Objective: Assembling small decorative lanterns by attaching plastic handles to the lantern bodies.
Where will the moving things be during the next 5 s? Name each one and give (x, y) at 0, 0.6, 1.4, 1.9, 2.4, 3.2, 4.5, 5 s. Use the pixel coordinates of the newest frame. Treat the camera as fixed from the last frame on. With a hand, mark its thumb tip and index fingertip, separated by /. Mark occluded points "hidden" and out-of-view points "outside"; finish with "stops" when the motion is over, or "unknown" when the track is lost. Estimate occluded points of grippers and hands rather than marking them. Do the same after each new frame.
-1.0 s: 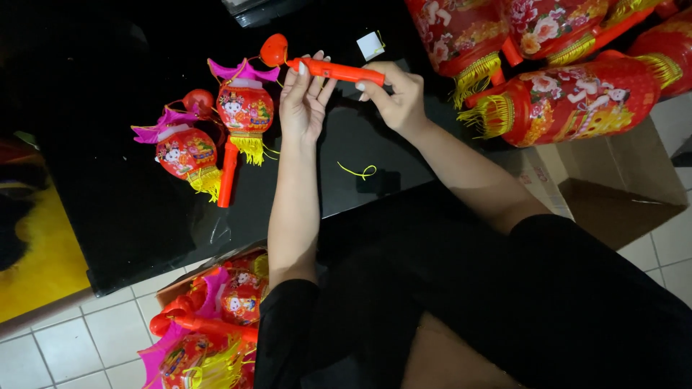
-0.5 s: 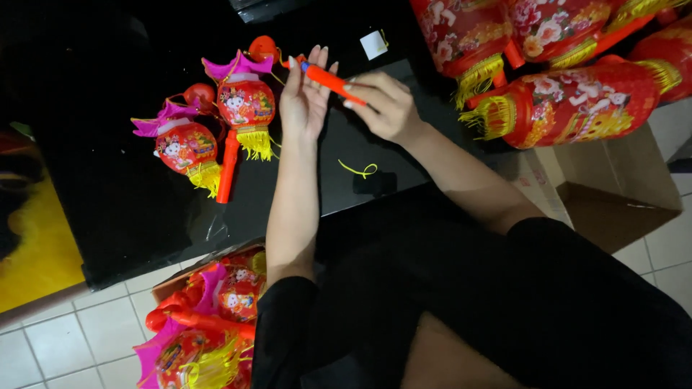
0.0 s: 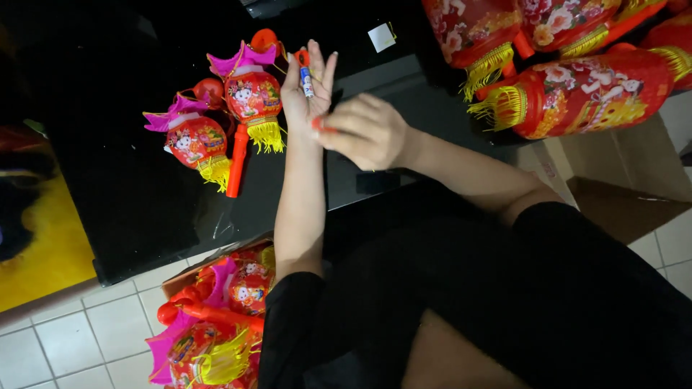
red plastic handle tube: (322, 125) (325, 27) (352, 85) (365, 37) (384, 59) (350, 63) (364, 67) (364, 68)
red handle cap with cord and bauble: (302, 57) (315, 57) (317, 55) (320, 51) (324, 54) (315, 50) (318, 57) (325, 50)
blue and white AA battery: (306, 81) (328, 100) (334, 65) (355, 46) (341, 71) stops
blue and white AA battery: hidden (324, 77) (338, 59) (361, 40) stops
left hand: (291, 57)/(308, 44) (315, 53)/(330, 54) (316, 54)/(322, 39) (325, 52)/(324, 43) (318, 49)/(321, 54) (313, 50)/(321, 42) (332, 62)/(325, 48) (336, 59)/(332, 39)
right hand: (328, 139)/(314, 131) outside/(330, 0) (333, 71)/(331, 33) (348, 55)/outside (361, 64)/(366, 40) (357, 73)/(348, 71) (363, 79)/(375, 57) (367, 71)/(373, 74)

